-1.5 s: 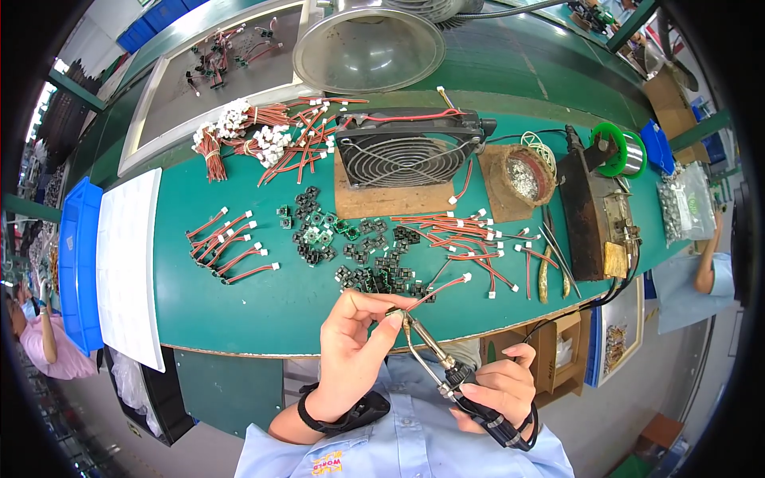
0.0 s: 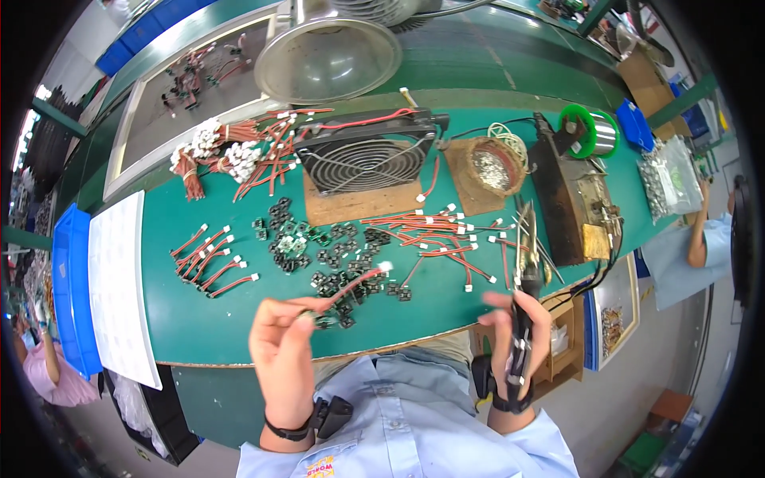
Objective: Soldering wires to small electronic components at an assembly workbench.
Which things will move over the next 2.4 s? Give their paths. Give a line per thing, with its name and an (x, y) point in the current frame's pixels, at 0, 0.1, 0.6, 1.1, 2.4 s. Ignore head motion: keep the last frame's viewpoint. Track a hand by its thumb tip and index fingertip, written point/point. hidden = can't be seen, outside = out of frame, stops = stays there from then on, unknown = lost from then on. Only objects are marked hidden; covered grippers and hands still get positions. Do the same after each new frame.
black soldering iron with solder feed tube: (526, 296) (506, 277) (466, 238) (489, 274) (469, 309)
small green circuit board with red-black wire and white connector: (332, 301) (312, 307) (331, 321) (393, 346) (402, 353)
left hand: (310, 321)/(301, 318) (291, 326)/(283, 325) (309, 335)/(299, 330) (379, 348)/(377, 332) (387, 365)/(388, 345)
right hand: (493, 315)/(515, 296) (484, 290)/(497, 271) (448, 263)/(452, 244) (452, 295)/(468, 282) (423, 350)/(454, 340)

